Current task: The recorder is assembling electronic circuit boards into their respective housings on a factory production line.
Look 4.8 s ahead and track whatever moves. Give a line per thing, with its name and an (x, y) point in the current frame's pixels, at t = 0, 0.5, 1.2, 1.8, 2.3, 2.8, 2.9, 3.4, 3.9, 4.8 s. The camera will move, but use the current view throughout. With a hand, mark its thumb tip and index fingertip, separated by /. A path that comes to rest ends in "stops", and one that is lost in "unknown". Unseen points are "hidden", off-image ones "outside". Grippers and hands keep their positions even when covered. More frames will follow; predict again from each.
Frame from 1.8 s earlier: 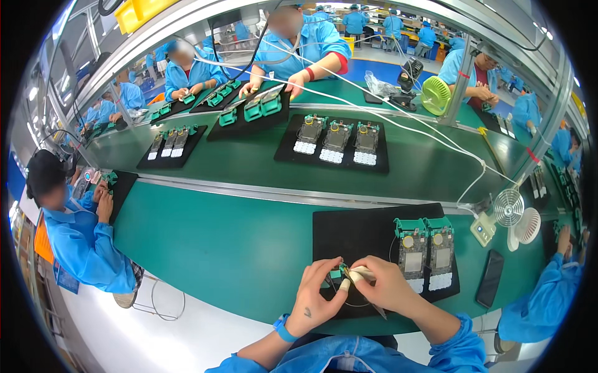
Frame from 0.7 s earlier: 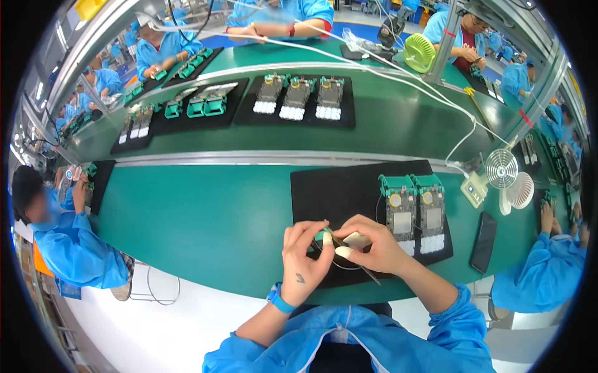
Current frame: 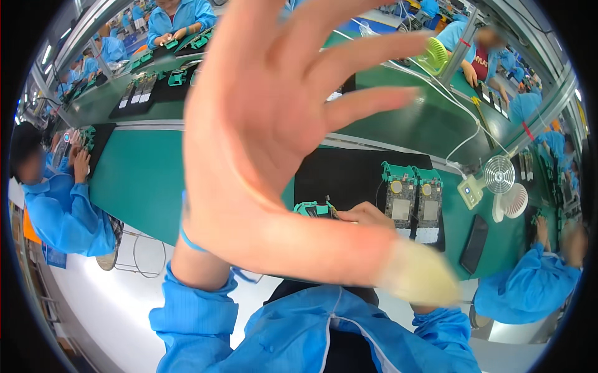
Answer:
circuit board with green plastic housing: (331, 214) hidden hidden hidden hidden (341, 145) (339, 146) (342, 147) (345, 137) (349, 136)
left hand: outside outside (239, 36)/outside outside (237, 2)/outside (191, 103)/(226, 71) (242, 114)/(256, 96) (332, 143)/(335, 127) (327, 137)/(332, 126) (332, 141)/(336, 127)
right hand: (342, 231)/(339, 215) (335, 232)/(335, 216) (344, 165)/(341, 153) (349, 78)/(349, 72) (358, 117)/(355, 106) (350, 159)/(346, 146) (349, 160)/(345, 147) (349, 158)/(344, 143) (353, 149)/(351, 136) (357, 146)/(357, 139)

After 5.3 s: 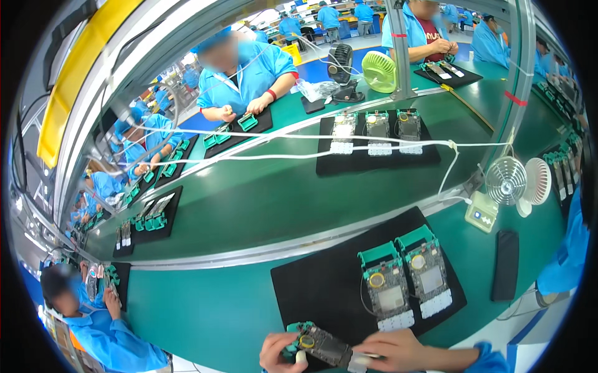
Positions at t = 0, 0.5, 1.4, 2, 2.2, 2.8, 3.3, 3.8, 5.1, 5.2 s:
circuit board with green plastic housing: (324, 346) (315, 332) (327, 341) (351, 341) (355, 337) (354, 342) (354, 342) (351, 342) (344, 336) (344, 336)
left hand: (302, 353)/(292, 338) (300, 358)/(286, 344) (313, 354)/(299, 342) (329, 345)/(322, 331) (331, 340)/(326, 325) (333, 344)/(328, 328) (339, 347)/(333, 329) (333, 351)/(330, 336) (333, 354)/(325, 331) (334, 355)/(325, 332)
right hand: (363, 361)/(355, 350) (379, 360)/(370, 350) (383, 360)/(379, 348) (412, 313)/(408, 264) (369, 266)/(357, 239) (348, 333)/(341, 329) (351, 335)/(344, 329) (352, 346)/(345, 338) (359, 358)/(350, 351) (359, 358)/(351, 351)

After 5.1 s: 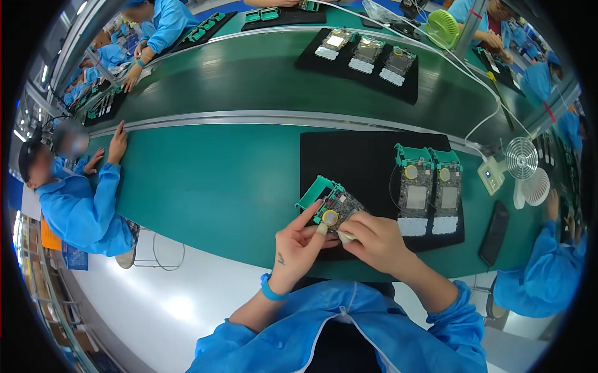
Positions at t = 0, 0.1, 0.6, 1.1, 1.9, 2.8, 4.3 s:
circuit board with green plastic housing: (340, 209) (340, 210) (339, 209) (341, 210) (347, 211) (345, 212) (357, 209)
right hand: (347, 244)/(345, 228) (348, 244)/(345, 229) (342, 240)/(344, 227) (343, 242)/(342, 228) (337, 244)/(344, 230) (352, 245)/(350, 229) (384, 233)/(384, 227)

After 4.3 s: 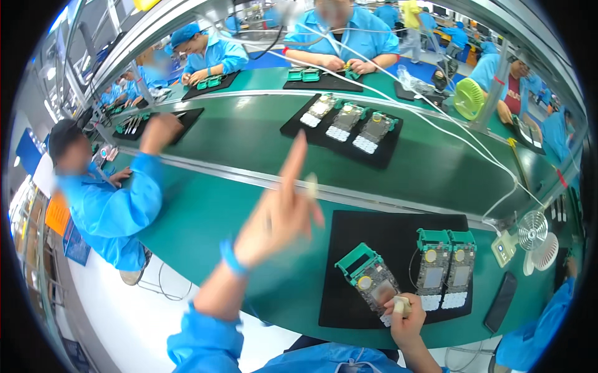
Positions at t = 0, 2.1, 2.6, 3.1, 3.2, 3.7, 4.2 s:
circuit board with green plastic housing: (373, 283) (391, 297) (386, 311) (403, 277) stops
left hand: (312, 200)/(303, 146) (286, 267)/(292, 249) (285, 274)/(292, 257) (252, 183)/(284, 181) (251, 187)/(284, 193) (267, 194)/(307, 207) (270, 195)/(309, 209)
right hand: (395, 305)/(396, 300) (397, 322)/(404, 320) (396, 331)/(402, 329) (443, 299)/(441, 296) (436, 293)/(435, 290) (421, 300)/(425, 298) (424, 298)/(428, 298)

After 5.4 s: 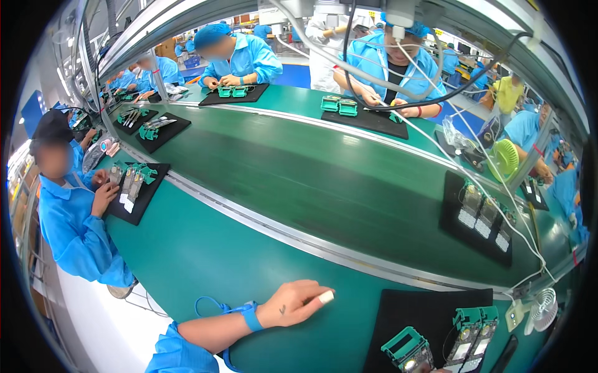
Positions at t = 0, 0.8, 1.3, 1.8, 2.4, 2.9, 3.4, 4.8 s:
circuit board with green plastic housing: (415, 361) (424, 350) (422, 350) (426, 348) (426, 346) (434, 347) (432, 344) (434, 338)
left hand: (326, 301)/(332, 293) (388, 364)/(391, 341) (397, 369)/(393, 349) (402, 366)/(398, 346) outside (361, 366)/(412, 366) (395, 352)/(389, 342) (401, 350)/(396, 339)
right hand: outside/(433, 371) (435, 369)/(443, 361) (435, 365)/(440, 357) (434, 363)/(439, 357) (440, 355)/(441, 351) (450, 357)/(451, 353) (448, 357)/(450, 351) (452, 351)/(455, 345)

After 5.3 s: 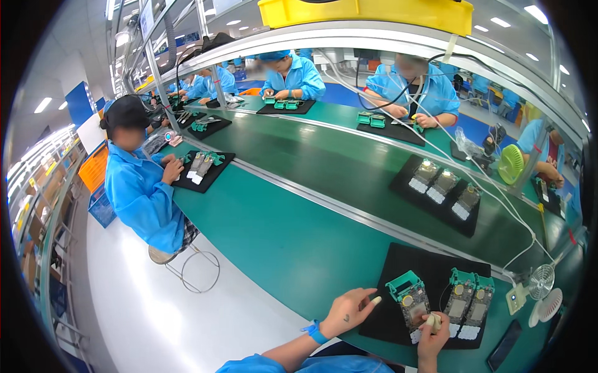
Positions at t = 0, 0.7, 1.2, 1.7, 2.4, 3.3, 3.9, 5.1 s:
circuit board with green plastic housing: (413, 303) (419, 306) (421, 308) (423, 306) (427, 303) (431, 303) (429, 302) (425, 302)
left hand: (376, 301)/(375, 291) (380, 305)/(379, 293) (384, 305)/(384, 293) (387, 305)/(387, 293) (396, 311)/(399, 292) (419, 315)/(421, 289) (416, 317)/(417, 290) (414, 316)/(418, 284)
right hand: (429, 322)/(433, 315) (437, 324)/(441, 316) (440, 324)/(443, 318) (442, 319)/(441, 317) (434, 331)/(440, 320) (426, 333)/(432, 322) (417, 325)/(428, 317) (434, 331)/(434, 319)

